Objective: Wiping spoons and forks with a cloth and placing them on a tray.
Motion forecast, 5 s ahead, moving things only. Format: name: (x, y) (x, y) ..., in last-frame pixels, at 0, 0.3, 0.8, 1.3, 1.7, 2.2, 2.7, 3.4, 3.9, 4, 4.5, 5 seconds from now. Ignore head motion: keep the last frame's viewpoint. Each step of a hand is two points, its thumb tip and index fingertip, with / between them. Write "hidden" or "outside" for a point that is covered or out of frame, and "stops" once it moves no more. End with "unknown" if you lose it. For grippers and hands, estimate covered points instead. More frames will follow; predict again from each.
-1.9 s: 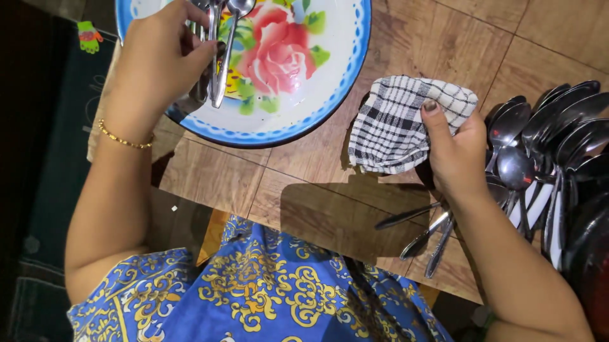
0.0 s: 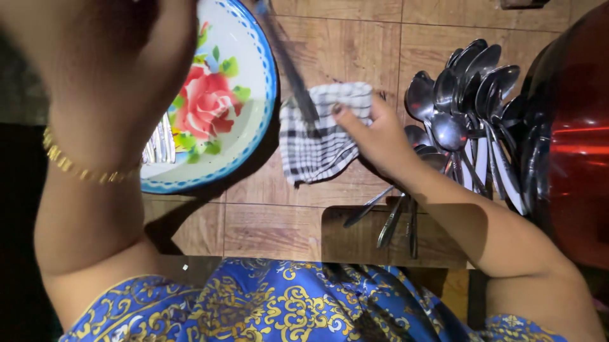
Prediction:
black and white checked cloth: (322, 131) (379, 115) (319, 155) (318, 157) (324, 157) (324, 147) (322, 143) (318, 149) (318, 147) (315, 152) (321, 145) (319, 148)
steel spoon: hidden (312, 144) (333, 161) (335, 165) (335, 169) (336, 173) (337, 177) (339, 183) stops
right hand: (338, 110)/(338, 104) (356, 100)/(342, 93) (319, 138)/(315, 127) (334, 134)/(327, 120) (339, 140)/(330, 117) (340, 135)/(333, 104) (340, 132)/(338, 101) (336, 138)/(329, 109) (336, 135)/(327, 105) (334, 140)/(326, 112) (339, 134)/(334, 105) (335, 132)/(327, 113)

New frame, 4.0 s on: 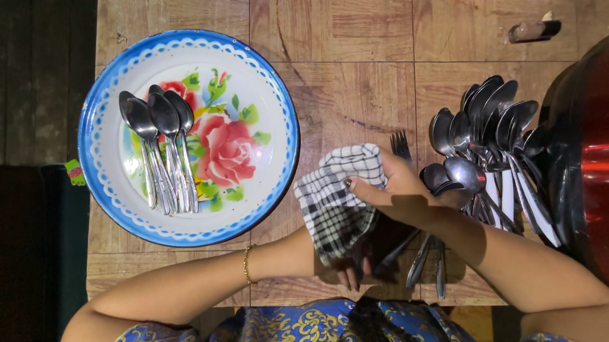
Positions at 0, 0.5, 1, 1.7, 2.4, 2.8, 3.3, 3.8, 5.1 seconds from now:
left hand: (355, 228)/(366, 262) (352, 254)/(366, 267) (359, 254)/(370, 274) (348, 256)/(367, 272) (356, 253)/(363, 270) (356, 249)/(367, 272) (350, 261)/(364, 265) (345, 257)/(364, 268) (346, 256)/(360, 266)
right hand: (355, 188)/(345, 160) (358, 182)/(352, 154) (355, 182)/(346, 163) (355, 184)/(348, 158) (354, 184)/(346, 158) (355, 186)/(347, 158) (350, 190)/(339, 169) (349, 197)/(339, 177) (352, 194)/(342, 178)

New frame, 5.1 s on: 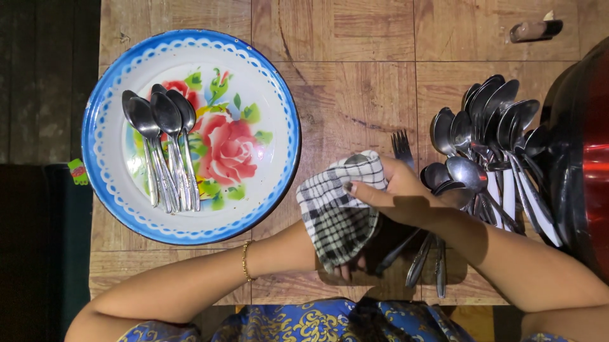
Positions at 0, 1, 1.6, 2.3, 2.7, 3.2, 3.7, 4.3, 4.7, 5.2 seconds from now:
black and white checked cloth: (339, 207) (334, 210) (336, 211) (338, 198) (337, 204) (335, 207) (336, 202) (336, 204) (348, 180) (347, 182)
left hand: (349, 254)/(363, 265) (358, 236)/(359, 267) (351, 242)/(357, 265) (347, 245)/(361, 262) (347, 245)/(358, 266) (354, 242)/(368, 255) (355, 243)/(370, 249) (341, 244)/(359, 256) (341, 242)/(358, 257) (353, 237)/(365, 266)
right hand: (355, 192)/(345, 176) (345, 195)/(339, 174) (353, 200)/(342, 173) (354, 183)/(345, 161) (348, 191)/(343, 169) (347, 193)/(341, 168) (353, 190)/(343, 162) (353, 193)/(343, 166) (362, 173)/(362, 143) (353, 170)/(356, 144)

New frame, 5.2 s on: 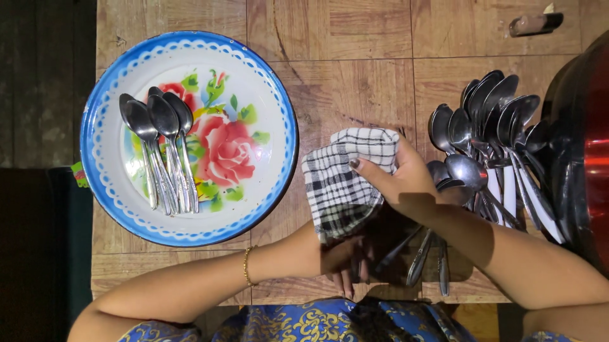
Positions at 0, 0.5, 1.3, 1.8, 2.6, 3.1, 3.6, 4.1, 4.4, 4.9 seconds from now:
black and white checked cloth: (346, 181) (345, 186) (335, 202) (340, 190) (338, 201) (339, 201) (337, 209) (336, 205) (344, 191) (345, 196)
left hand: (354, 236)/(366, 265) (351, 249)/(367, 262) (354, 233)/(363, 259) (346, 245)/(364, 254) (356, 245)/(365, 259) (348, 248)/(365, 245) (357, 245)/(369, 257) (367, 242)/(381, 243) (370, 251)/(379, 261) (380, 249)/(383, 267)
right hand: (353, 169)/(355, 143) (354, 173)/(354, 149) (352, 190)/(343, 160) (353, 176)/(351, 149) (348, 186)/(343, 163) (352, 185)/(348, 167) (348, 194)/(342, 171) (352, 189)/(342, 169) (356, 178)/(352, 157) (349, 181)/(350, 162)

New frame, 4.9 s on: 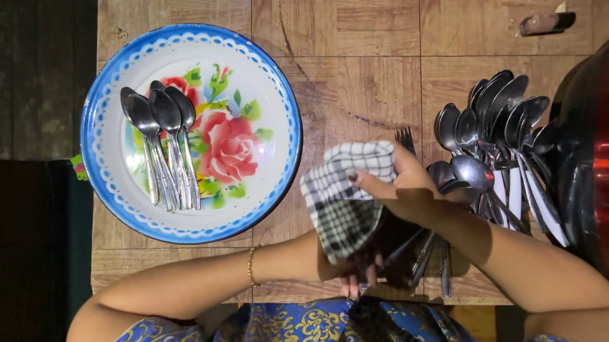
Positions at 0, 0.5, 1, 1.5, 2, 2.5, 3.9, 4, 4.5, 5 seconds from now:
black and white checked cloth: (345, 197) (347, 195) (349, 199) (355, 184) (354, 189) (349, 201) (343, 208) stops
steel spoon: (362, 220) (360, 210) hidden hidden hidden (362, 214) stops
left hand: (379, 250)/(381, 268) (360, 238)/(372, 241) (361, 238)/(363, 260) (355, 228)/(360, 252) (363, 234)/(367, 262) (348, 248)/(361, 248) (361, 227)/(365, 258) (359, 233)/(364, 258) (354, 250)/(364, 249) (350, 220)/(370, 243)
right hand: (350, 182)/(350, 162) (352, 177)/(351, 157) (353, 179)/(356, 154) (360, 172)/(364, 150) (360, 174)/(362, 151) (356, 180)/(358, 158) (350, 192)/(347, 166) (356, 189)/(351, 166) (357, 198)/(348, 174) (360, 193)/(353, 169)

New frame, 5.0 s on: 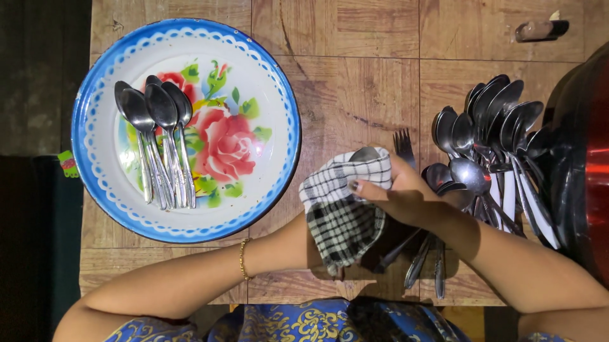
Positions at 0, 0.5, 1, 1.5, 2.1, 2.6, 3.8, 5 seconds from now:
black and white checked cloth: (344, 206) (342, 207) (343, 204) (343, 208) (345, 202) (346, 198) (346, 195) (351, 179)
left hand: (348, 218)/(366, 240) (360, 239)/(357, 254) (357, 251)/(364, 250) (361, 244)/(357, 275) (353, 245)/(356, 266) (340, 252)/(361, 262) (352, 235)/(365, 253) (368, 235)/(373, 243)
right hand: (359, 190)/(353, 166) (354, 190)/(351, 170) (354, 187)/(351, 168) (355, 191)/(350, 172) (358, 185)/(353, 163) (355, 177)/(351, 161) (357, 179)/(349, 164) (355, 165)/(351, 149)

